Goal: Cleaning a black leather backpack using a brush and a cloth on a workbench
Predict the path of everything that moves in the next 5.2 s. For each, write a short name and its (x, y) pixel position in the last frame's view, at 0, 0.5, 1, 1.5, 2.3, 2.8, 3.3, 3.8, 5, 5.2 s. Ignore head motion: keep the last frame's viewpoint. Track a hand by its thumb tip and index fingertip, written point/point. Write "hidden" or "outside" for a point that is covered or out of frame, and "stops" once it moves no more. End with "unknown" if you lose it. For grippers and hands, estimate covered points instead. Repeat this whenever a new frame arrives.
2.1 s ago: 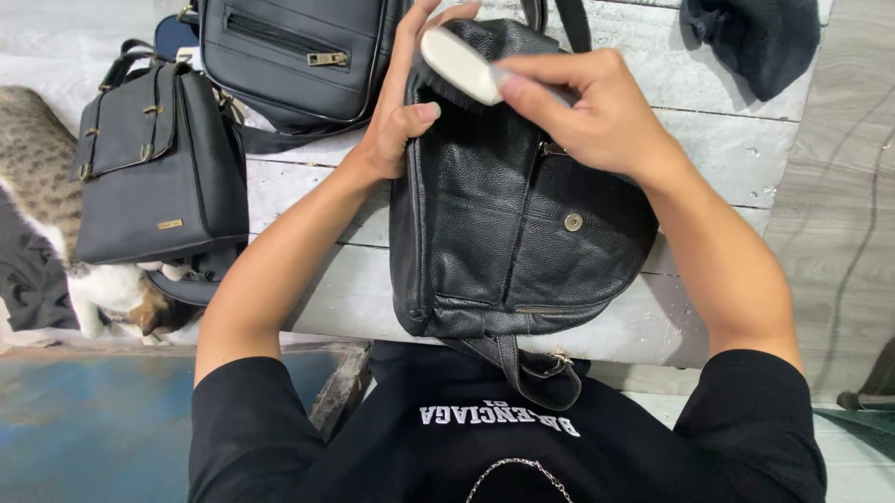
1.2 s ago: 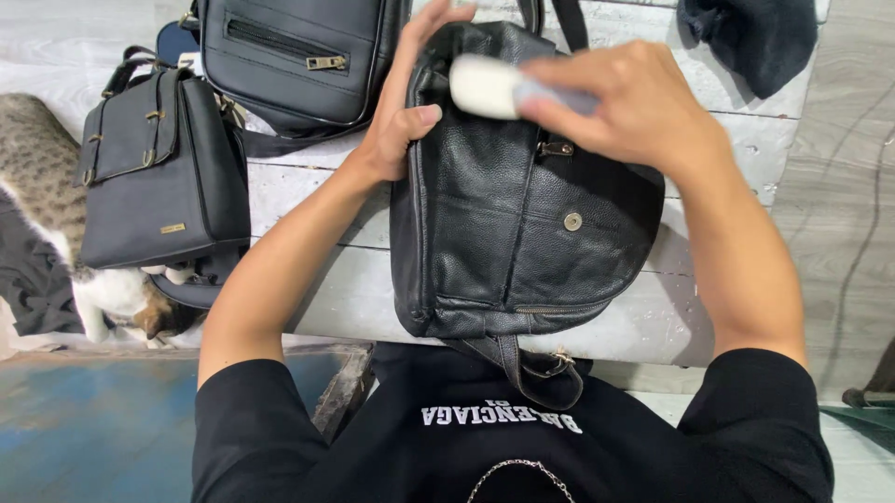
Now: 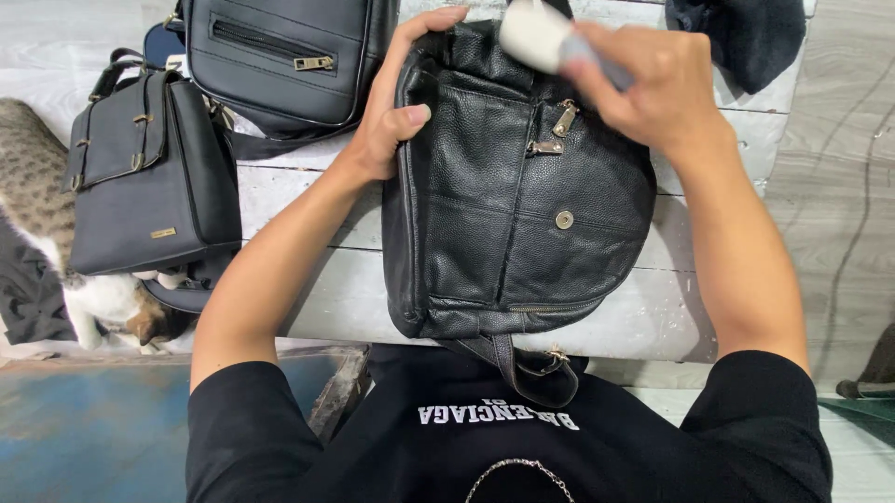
black pebbled leather backpack: (508, 180) (507, 179) (505, 179) (507, 179) (506, 181) (505, 181) (507, 179) (508, 180) (526, 111) (529, 101)
white brush with grey handle: (571, 53) (535, 150) (552, 86) (531, 164) (533, 143) (505, 183) (499, 258) (515, 268) (581, 83) (580, 79)
left hand: (420, 110)/(453, 21) (419, 109)/(451, 21) (417, 109)/(449, 22) (419, 112)/(451, 20) (425, 113)/(439, 69) (424, 111)/(438, 68) (424, 109)/(438, 65) (428, 112)/(447, 68) unknown
right hand: (576, 59)/(572, 30) (538, 160)/(526, 131) (548, 98)/(560, 56) (534, 177)/(522, 148) (534, 155)/(534, 116) (507, 199)/(510, 160) (504, 261)/(496, 221) (525, 275)/(501, 243) (581, 89)/(574, 60) (580, 88)/(573, 62)

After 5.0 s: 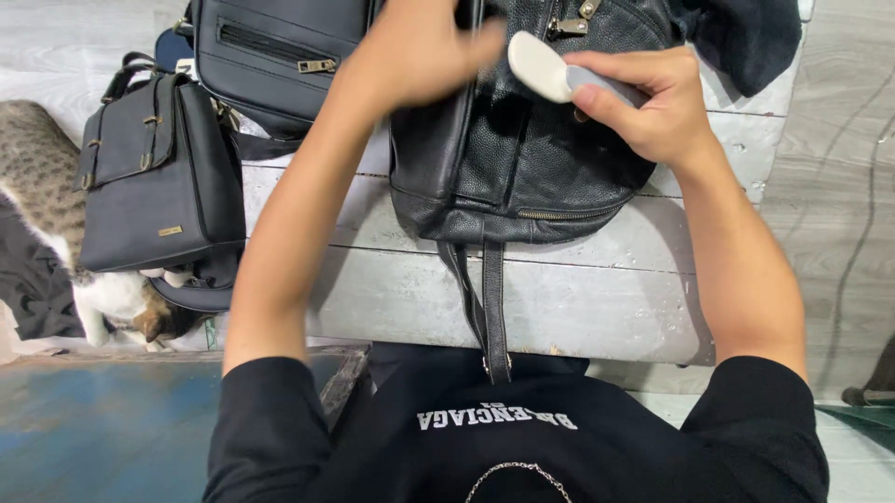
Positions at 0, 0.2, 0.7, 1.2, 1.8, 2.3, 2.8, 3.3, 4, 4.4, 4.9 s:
white brush with grey handle: (576, 81) (575, 77) (536, 93) (490, 199) (491, 129) (480, 222) (507, 184) (518, 214) (573, 175) (588, 171) (555, 245)
right hand: (576, 87)/(569, 58) (575, 86)/(569, 60) (539, 123)/(525, 77) (504, 195)/(476, 168) (498, 154)/(476, 123) (492, 236)/(461, 211) (509, 212)/(491, 181) (528, 234)/(511, 207) (564, 210)/(554, 181) (590, 194)/(580, 164) (569, 253)/(543, 234)

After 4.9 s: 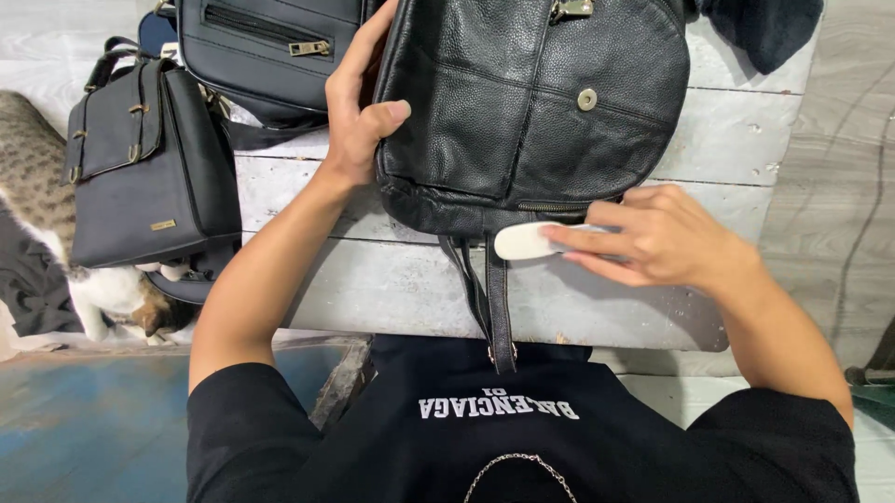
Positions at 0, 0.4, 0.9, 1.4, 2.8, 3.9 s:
white brush with grey handle: (564, 239) (578, 228) (650, 140) (649, 176) (660, 122) (747, 136)
right hand: (577, 247)/(551, 228) (591, 235)/(571, 213) (642, 168)/(642, 147) (642, 197)/(634, 171) (661, 125)/(661, 97) (721, 151)/(754, 127)

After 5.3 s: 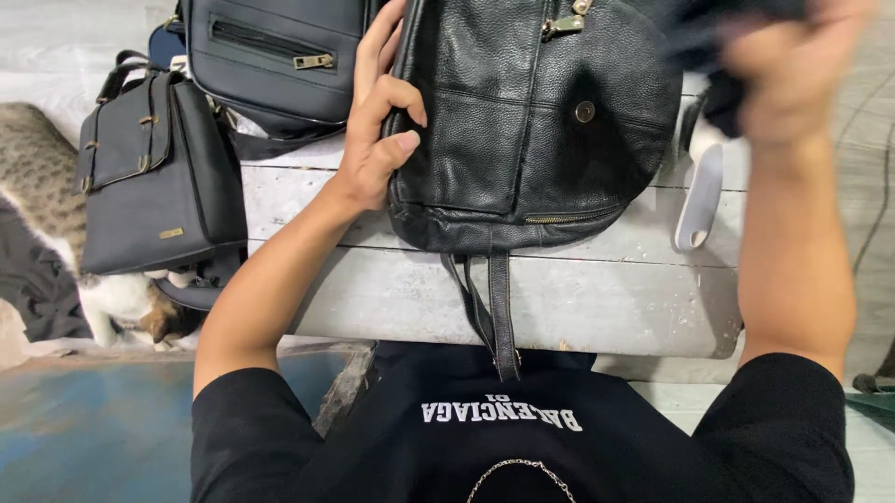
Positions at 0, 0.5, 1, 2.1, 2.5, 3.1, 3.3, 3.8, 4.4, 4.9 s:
dark navy cloth: (727, 49) (466, 141) (475, 49) (500, 222) (556, 112) (587, 111) (555, 234) (569, 215) (576, 180) (570, 194)
right hand: (719, 28)/outside (462, 155)/(458, 121) (481, 110)/(473, 60) (503, 259)/(506, 219) (561, 141)/(568, 101) (592, 142)/(600, 113) (552, 256)/(560, 220) (577, 228)/(589, 202) (589, 203)/(601, 171) (571, 214)/(594, 187)

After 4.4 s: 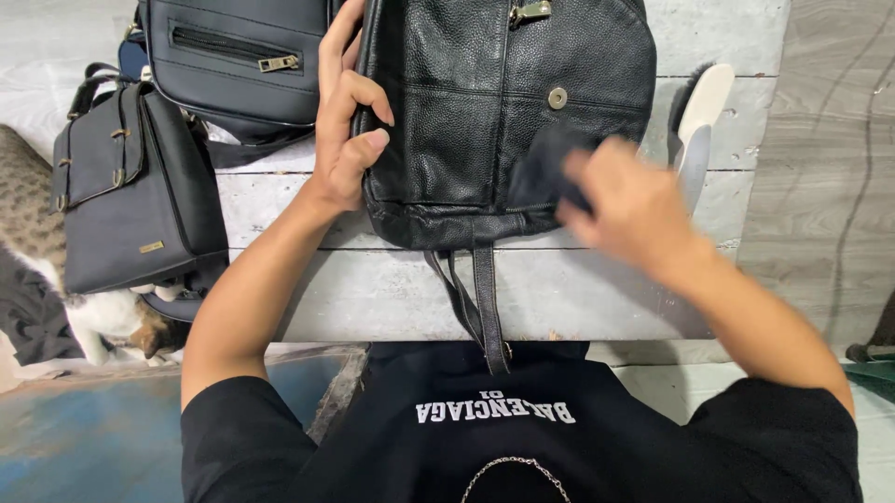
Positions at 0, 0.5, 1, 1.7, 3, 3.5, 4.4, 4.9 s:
black pebbled leather backpack: (503, 92) (502, 95) (505, 95) (509, 87) (452, 65) (442, 70) stops
dark navy cloth: (554, 170) (548, 185) (576, 193) (557, 208) (599, 184) (504, 70) (478, 187) (513, 169)
left hand: (378, 135)/(392, 124) (379, 136)/(394, 122) (380, 134)/(394, 123) (430, 184)/(430, 76) outside (324, 46)/outside (334, 49)/outside (334, 48)/outside
right hand: (570, 193)/(578, 160) (552, 205)/(572, 176) (573, 219)/(600, 199) (555, 233)/(576, 205) (600, 192)/(623, 165) (520, 106)/(492, 67) (513, 198)/(470, 206) (529, 180)/(504, 174)

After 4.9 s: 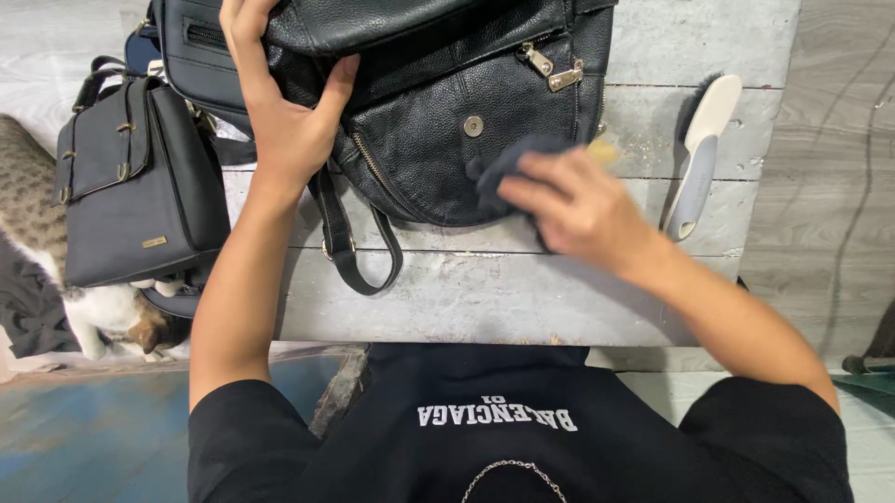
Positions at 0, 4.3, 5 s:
dark navy cloth: (520, 176) hidden (528, 149)
left hand: (347, 51)/outside outside/(296, 2) outside/(297, 4)

